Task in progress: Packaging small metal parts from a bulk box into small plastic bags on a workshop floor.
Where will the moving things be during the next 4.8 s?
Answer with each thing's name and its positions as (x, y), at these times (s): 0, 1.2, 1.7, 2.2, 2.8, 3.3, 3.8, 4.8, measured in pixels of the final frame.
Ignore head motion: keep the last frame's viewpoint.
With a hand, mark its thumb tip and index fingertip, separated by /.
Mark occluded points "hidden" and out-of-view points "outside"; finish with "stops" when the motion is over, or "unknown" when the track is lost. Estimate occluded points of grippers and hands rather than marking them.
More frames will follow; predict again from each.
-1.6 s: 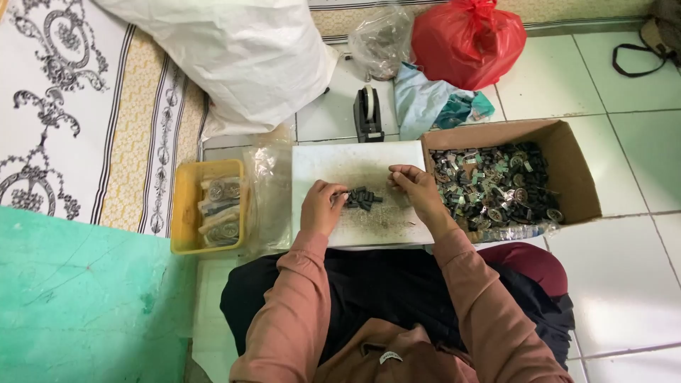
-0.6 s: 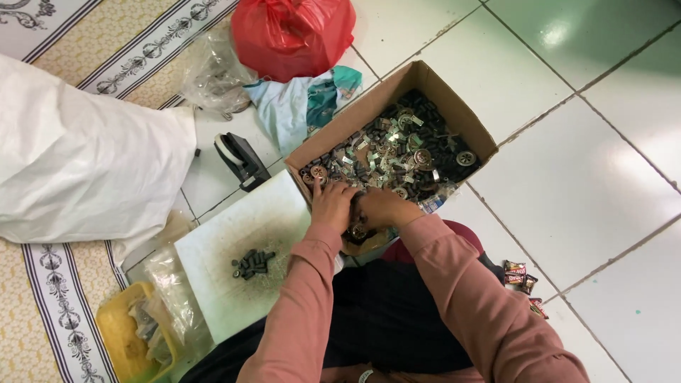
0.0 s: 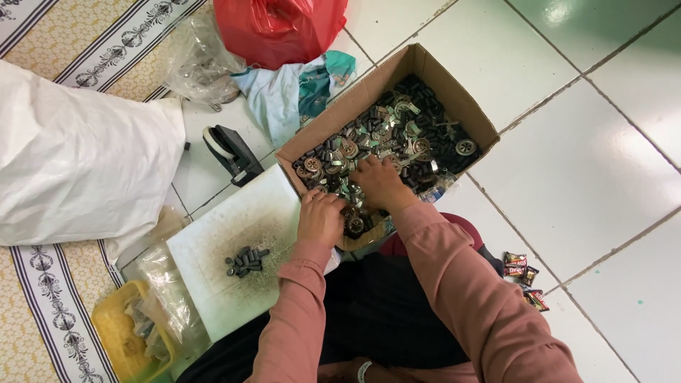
left hand: (339, 210)/(343, 208) (339, 208)/(344, 205) (339, 208)/(345, 205) (340, 208)/(345, 205) (340, 208)/(346, 204) (340, 202)/(343, 194) (267, 259)/(271, 248) (227, 278)/(228, 266)
right hand: (366, 199)/(354, 179) (365, 187)/(364, 184) (372, 186)/(374, 187) (369, 192)/(371, 190) (361, 195)/(364, 191) (351, 202)/(351, 196) (325, 243)/(326, 234) (224, 267)/(220, 272)

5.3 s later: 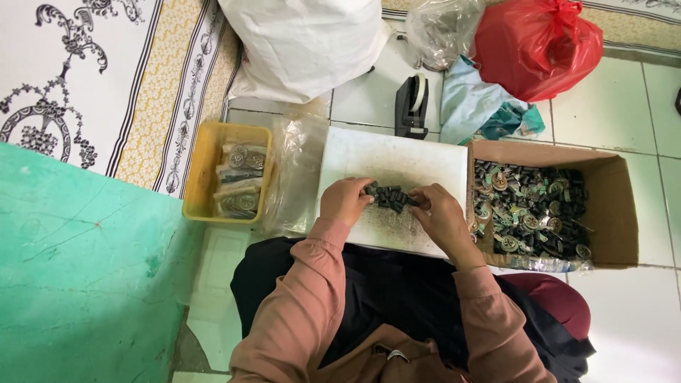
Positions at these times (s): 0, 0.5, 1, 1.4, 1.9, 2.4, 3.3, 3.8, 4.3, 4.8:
left hand: (372, 198)/(371, 181) (375, 197)/(373, 180) (376, 192)/(373, 179) (387, 197)/(376, 179) (387, 199)/(379, 180) (385, 195)/(381, 180) (376, 191)/(378, 182) (386, 183)/(377, 173) (430, 212)/(432, 198) (476, 216)/(481, 203)
right hand: (412, 210)/(412, 195) (413, 195)/(413, 185) (395, 199)/(398, 179) (399, 188)/(397, 179) (396, 183)/(397, 180) (393, 188)/(394, 183) (399, 187)/(395, 183) (414, 184)/(405, 173) (527, 203)/(526, 193) (478, 215)/(471, 204)

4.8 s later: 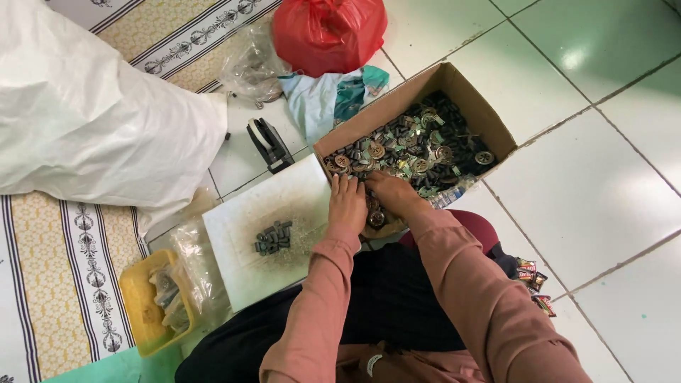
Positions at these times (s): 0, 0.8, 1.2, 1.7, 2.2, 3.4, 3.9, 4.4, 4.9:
small clear plastic bag: hidden hidden hidden hidden hidden (194, 264) (196, 263) (188, 261) (165, 259)
left hand: (363, 198)/(362, 184) (367, 196)/(370, 190) (346, 197)/(344, 186) (265, 270)/(257, 248) (291, 265)/(281, 241) (191, 282)/(198, 281) (182, 274)/(196, 272) (209, 266)/(211, 270) (197, 269)/(173, 264)
right hand: (377, 190)/(365, 185) (384, 184)/(377, 179) (353, 200)/(353, 187) (291, 245)/(284, 241) (287, 234)/(281, 230) (204, 247)/(197, 244) (214, 242)/(211, 241) (162, 246)/(159, 245) (123, 247)/(115, 250)

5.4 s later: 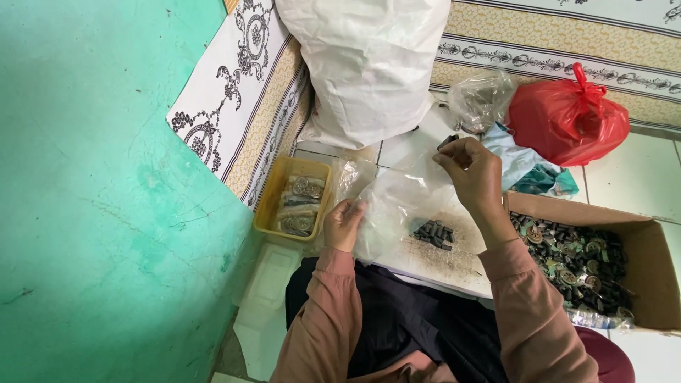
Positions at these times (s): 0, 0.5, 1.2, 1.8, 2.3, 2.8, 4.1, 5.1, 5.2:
small clear plastic bag: (396, 202) (378, 212) (430, 238) (447, 217) (415, 200) (388, 217) (398, 204) (392, 213) (390, 214)
left hand: (363, 204)/(362, 209) (343, 196)/(341, 200) (337, 202)/(339, 195) (374, 207)/(383, 205) (365, 206)/(366, 205) (372, 206)/(365, 204) (387, 212)/(381, 205) (390, 206)/(389, 201) (389, 206)/(389, 200)
right hand: (436, 158)/(442, 152) (406, 196)/(422, 172) (477, 242)/(471, 235) (498, 217)/(493, 213) (471, 190)/(473, 188) (366, 216)/(377, 200) (403, 219)/(411, 183) (436, 238)/(445, 217) (432, 251)/(440, 221)

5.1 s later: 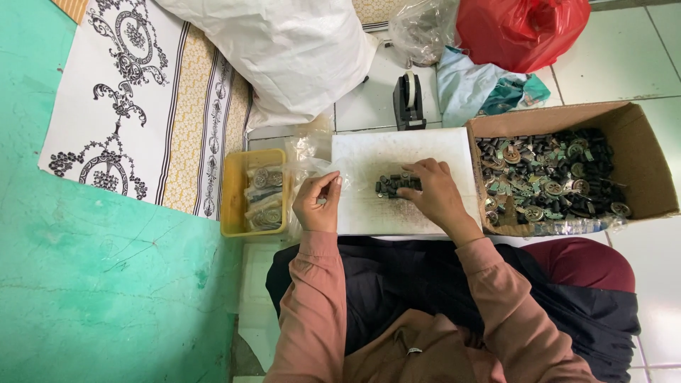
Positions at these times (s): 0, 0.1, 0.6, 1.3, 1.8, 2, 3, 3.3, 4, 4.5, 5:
small clear plastic bag: (343, 183) (341, 185) (348, 178) (371, 188) (374, 193) (371, 191) (372, 194) (372, 194) (375, 203) (366, 192) (369, 189)
left hand: (338, 176)/(335, 171) (338, 176)/(335, 171) (330, 173)/(328, 164) (351, 179)/(351, 171) (359, 176)/(359, 170) (348, 176)/(349, 168) (350, 175)/(347, 167) (350, 176)/(348, 168) (359, 174)/(361, 169) (346, 178)/(344, 170) (347, 177)/(347, 169)
right hand: (400, 193)/(405, 168) (401, 207)/(402, 174) (421, 200)/(421, 187) (426, 196)/(427, 187) (381, 178)/(371, 164) (404, 162)/(401, 152) (416, 198)/(414, 185) (437, 175)/(435, 166) (383, 188)/(367, 176) (385, 194)/(386, 171) (396, 190)/(391, 186)

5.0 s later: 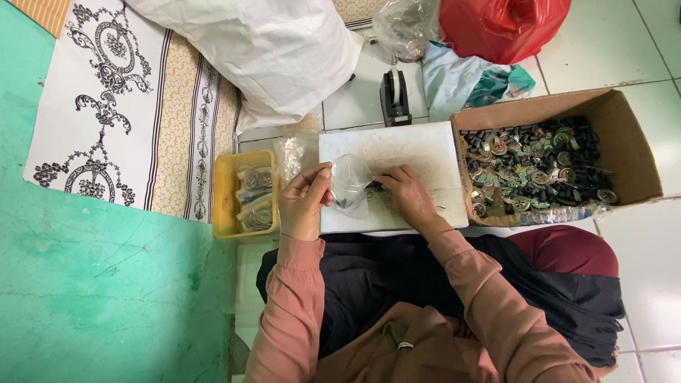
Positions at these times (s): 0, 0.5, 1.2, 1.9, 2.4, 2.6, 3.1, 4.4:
bunch of small dark metal parts: (375, 186) (380, 182) (389, 193) (378, 187) (372, 184) (369, 190) (379, 187) (402, 188)
right hand: (382, 184)/(377, 180) (384, 178)/(383, 171) (389, 140)/(376, 131) (346, 161)/(336, 155) (367, 205)/(376, 170) (363, 196)/(360, 187) (385, 190)/(381, 186) (417, 163)/(411, 154)

